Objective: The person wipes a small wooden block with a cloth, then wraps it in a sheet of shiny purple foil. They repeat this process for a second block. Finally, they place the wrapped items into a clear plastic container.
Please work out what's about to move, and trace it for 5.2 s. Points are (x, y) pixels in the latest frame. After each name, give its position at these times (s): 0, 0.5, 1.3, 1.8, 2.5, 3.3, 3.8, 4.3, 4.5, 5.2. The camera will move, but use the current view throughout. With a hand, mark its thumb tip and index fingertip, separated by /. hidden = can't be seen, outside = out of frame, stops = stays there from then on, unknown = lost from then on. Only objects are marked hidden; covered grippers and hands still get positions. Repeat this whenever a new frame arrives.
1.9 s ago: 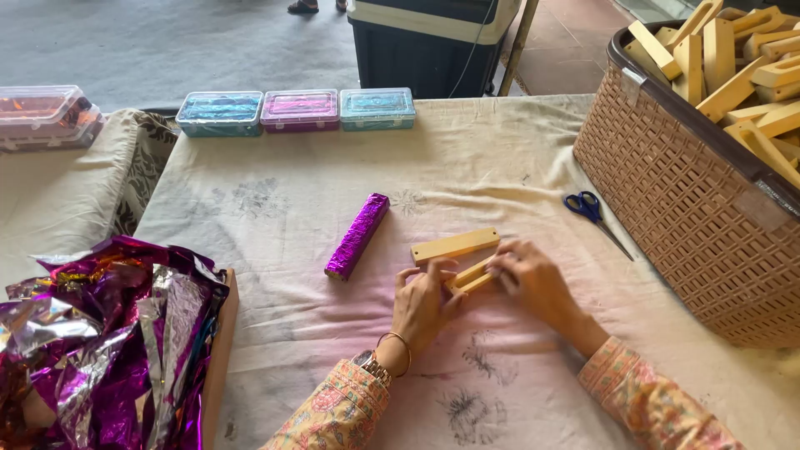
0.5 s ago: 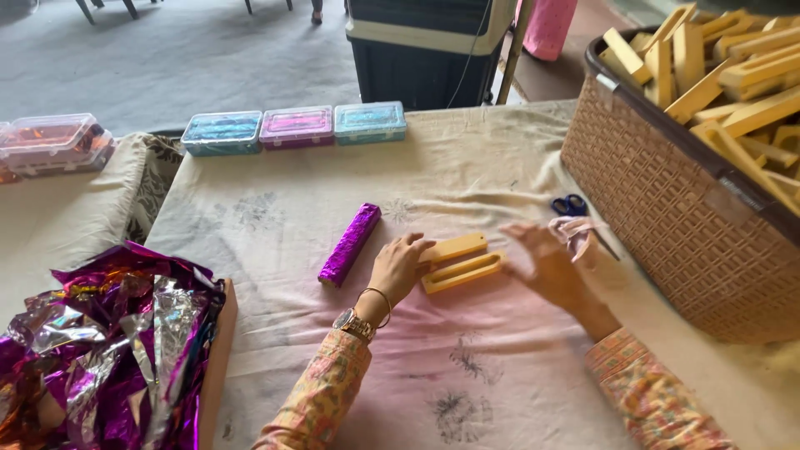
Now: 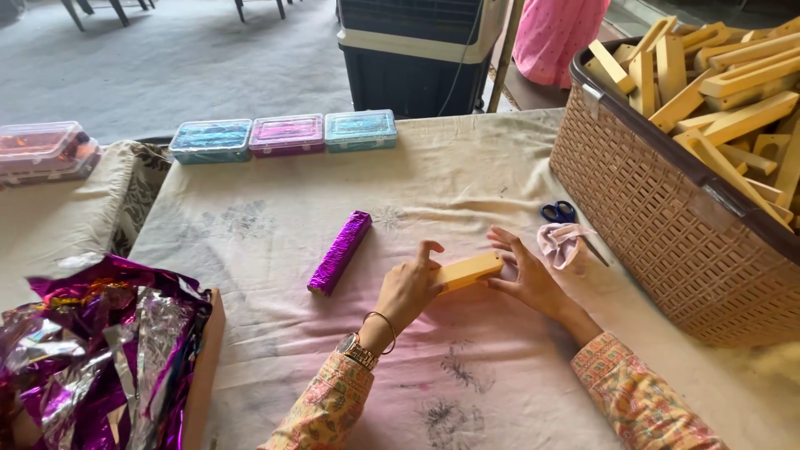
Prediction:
wooden block with flat face: (468, 267) (456, 272) (446, 277) (448, 276) (450, 283) (482, 268) (420, 269) (459, 268) stops
slotted wooden block: (470, 279) (457, 283) (447, 289) (449, 287) (450, 294) (494, 279) (418, 282) (460, 279) stops
left hand: (445, 285)/(436, 249) (426, 289)/(425, 250) (407, 292)/(410, 258) (408, 289)/(409, 256) (407, 297)/(411, 262) (496, 313)/(502, 295) (388, 265)/(349, 221) outside outside (64, 364)/(20, 370)
right hand: (483, 283)/(493, 229) (480, 286)/(477, 259) (481, 288)/(475, 260) (485, 288)/(477, 257) (487, 294)/(478, 260) (670, 301)/(670, 284) (437, 295)/(432, 287) (211, 346)/(194, 335) (91, 386)/(49, 377) (17, 368)/outside

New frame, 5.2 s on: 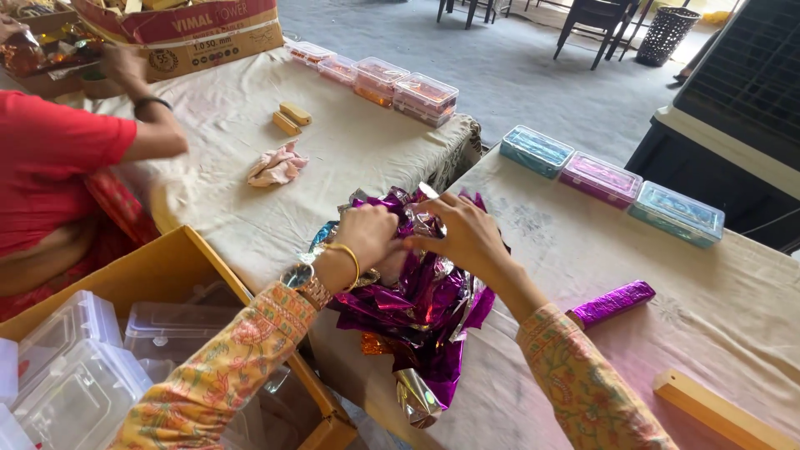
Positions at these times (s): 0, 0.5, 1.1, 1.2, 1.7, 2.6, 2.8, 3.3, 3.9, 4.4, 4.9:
purple and silver foil sheet: (431, 231) (439, 231) (547, 239) (614, 297) (682, 389) (710, 418) (708, 404) (724, 447) outside (678, 383) (682, 378)
left hand: (399, 248)/(378, 234) (407, 275)/(408, 241) (397, 261)/(398, 252) (393, 267)/(400, 256) (739, 350)/(681, 317) (778, 385)/(769, 359) (785, 383)/(766, 359) (774, 409)/(768, 369) (719, 411)/(769, 351) (685, 353)/(695, 314) (680, 354)/(676, 290)
right hand: (408, 237)/(413, 207) (447, 232)/(449, 223) (656, 214)/(648, 213) (687, 260)/(679, 257) (796, 383)/(789, 377) (796, 392)/(772, 374) outside (799, 387)/(789, 380) (788, 399)/(791, 393) outside outside/(733, 429)

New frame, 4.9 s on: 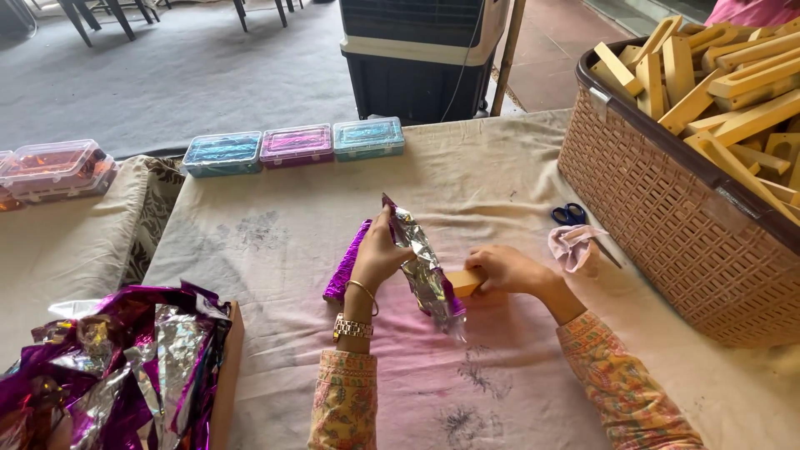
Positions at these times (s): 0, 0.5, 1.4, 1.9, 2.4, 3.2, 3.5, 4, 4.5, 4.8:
wooden block with flat face: (462, 278) (523, 267) (523, 267) (523, 267) (515, 265) (454, 278) (456, 284) (449, 291) (447, 295) (458, 294)
slotted wooden block: (465, 290) (521, 279) (521, 279) (521, 279) (513, 276) (452, 289) (454, 295) (450, 303) (449, 308) (459, 306)
purple and silver foil sheet: (426, 269) (451, 284) (464, 294) (453, 279) (438, 268) (442, 256) (439, 260) stops
left hand: (414, 253)/(384, 205) (436, 263)/(411, 221) (445, 278)/(435, 211) (467, 275)/(447, 227) (443, 311)/(451, 265) (467, 328)/(449, 252) (422, 277)/(427, 240) (434, 313)/(438, 265) (436, 321)/(427, 283) (447, 331)/(442, 290)
right hand: (478, 295)/(473, 275) (517, 287)/(510, 232) (475, 231)/(460, 225) (453, 232)/(452, 213) (524, 288)/(521, 260) (466, 301)/(473, 276) (467, 304)/(467, 279) (473, 304)/(460, 280) (475, 311)/(463, 288) (481, 306)/(467, 283)

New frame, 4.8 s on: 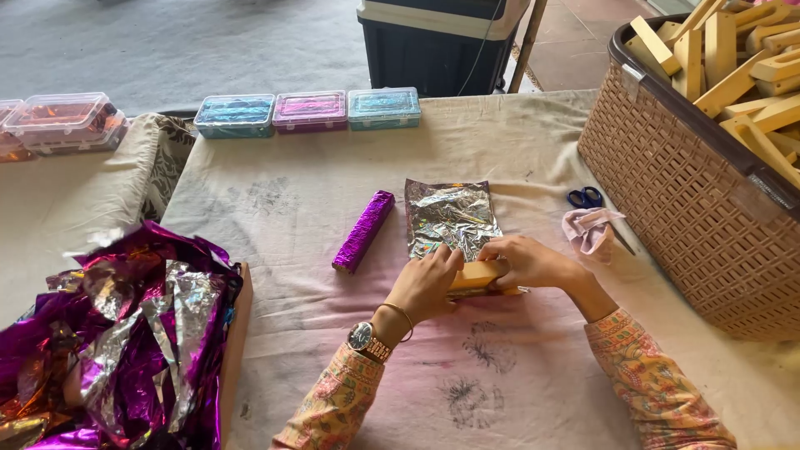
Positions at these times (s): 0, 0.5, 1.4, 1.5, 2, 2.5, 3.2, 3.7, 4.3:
purple and silver foil sheet: (452, 233) (455, 235) (454, 247) (453, 244) (453, 244) (455, 247) (458, 248) (456, 251) (451, 254)
left hand: (458, 308)/(456, 266) (453, 282)/(443, 265) (444, 265)/(437, 259) (472, 286)/(452, 274) (460, 282)/(447, 270) (451, 278)/(448, 241) (448, 288)/(448, 259) (445, 286)/(445, 251) (417, 242)/(388, 214)
right hand: (495, 285)/(481, 261) (489, 285)/(482, 258) (490, 270)/(488, 265) (489, 269)/(487, 265) (482, 287)/(471, 252) (491, 274)/(474, 249) (489, 273)/(474, 252) (491, 281)/(475, 252) (486, 281)/(474, 254)

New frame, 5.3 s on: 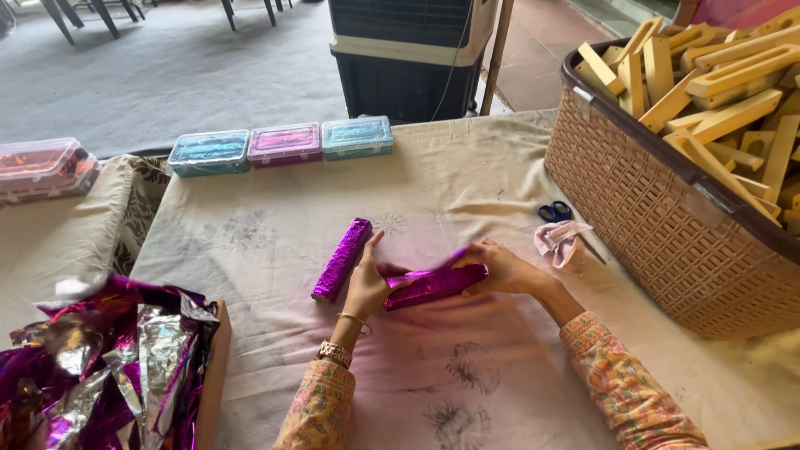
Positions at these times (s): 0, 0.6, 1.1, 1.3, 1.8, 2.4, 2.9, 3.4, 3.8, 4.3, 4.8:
purple and silver foil sheet: (435, 283) (438, 282) (447, 282) (447, 280) (444, 292) (455, 289) (449, 295) (452, 288) (445, 274) (382, 248) (375, 240)
left hand: (411, 279)/(378, 229) (399, 280)/(404, 236) (415, 290)/(424, 276) (418, 286)/(423, 283) (423, 287)/(426, 282) (439, 294)/(432, 293) (434, 287)/(436, 288) (440, 306)/(424, 289) (436, 285)/(418, 282) (377, 256)/(363, 264) (370, 253)/(356, 260)
right hand: (468, 299)/(455, 270) (471, 273)/(478, 234) (473, 278)/(460, 265) (472, 276)/(458, 262) (474, 281)/(459, 268) (473, 282)/(463, 277) (474, 278)/(465, 270) (468, 275)/(459, 269) (457, 280)/(449, 259) (388, 239)/(380, 230) (378, 234)/(371, 219)

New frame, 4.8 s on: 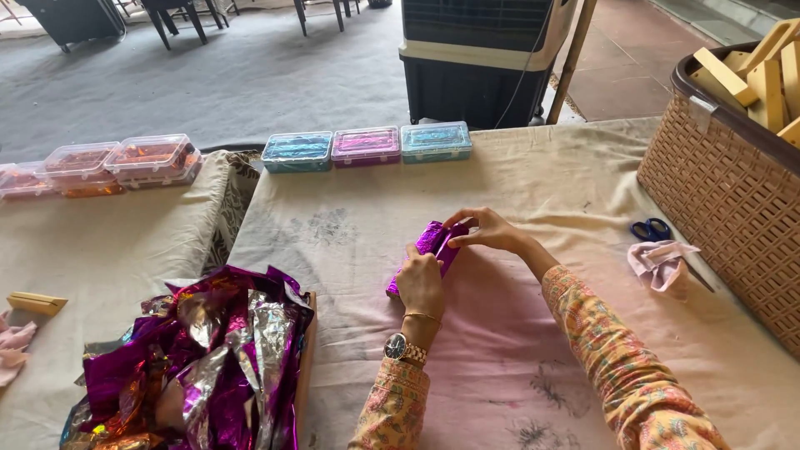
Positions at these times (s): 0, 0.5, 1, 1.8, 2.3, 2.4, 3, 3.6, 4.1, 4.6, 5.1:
purple and silver foil sheet: (449, 250) (449, 257) (427, 266) stops
pale pink cloth: (659, 264) (659, 264) (661, 281) (539, 324) (546, 337) (543, 336) (548, 311) (539, 310) (511, 291) (524, 302) (629, 271)
slotted wooden block: hidden hidden hidden hidden outside outside (568, 322) stops
slotted wooden block: hidden hidden outside outside outside outside outside outside (796, 172) (582, 263) (582, 263)
left hand: (442, 263)/(427, 268) (448, 260)/(429, 253) (566, 300)/(560, 271) (513, 314)/(522, 321) (516, 327)/(523, 336) (513, 324)/(520, 333) (512, 314)/(524, 308) (505, 315)/(516, 307) (496, 300)/(500, 290) (510, 308)/(494, 288) (547, 304)/(566, 285)
right hand: (452, 245)/(444, 228) (483, 227)/(492, 196) (662, 281)/(645, 267) outside outside outside (777, 311)/(754, 293) outside outside (555, 292)/(549, 275) (622, 271)/(619, 258)

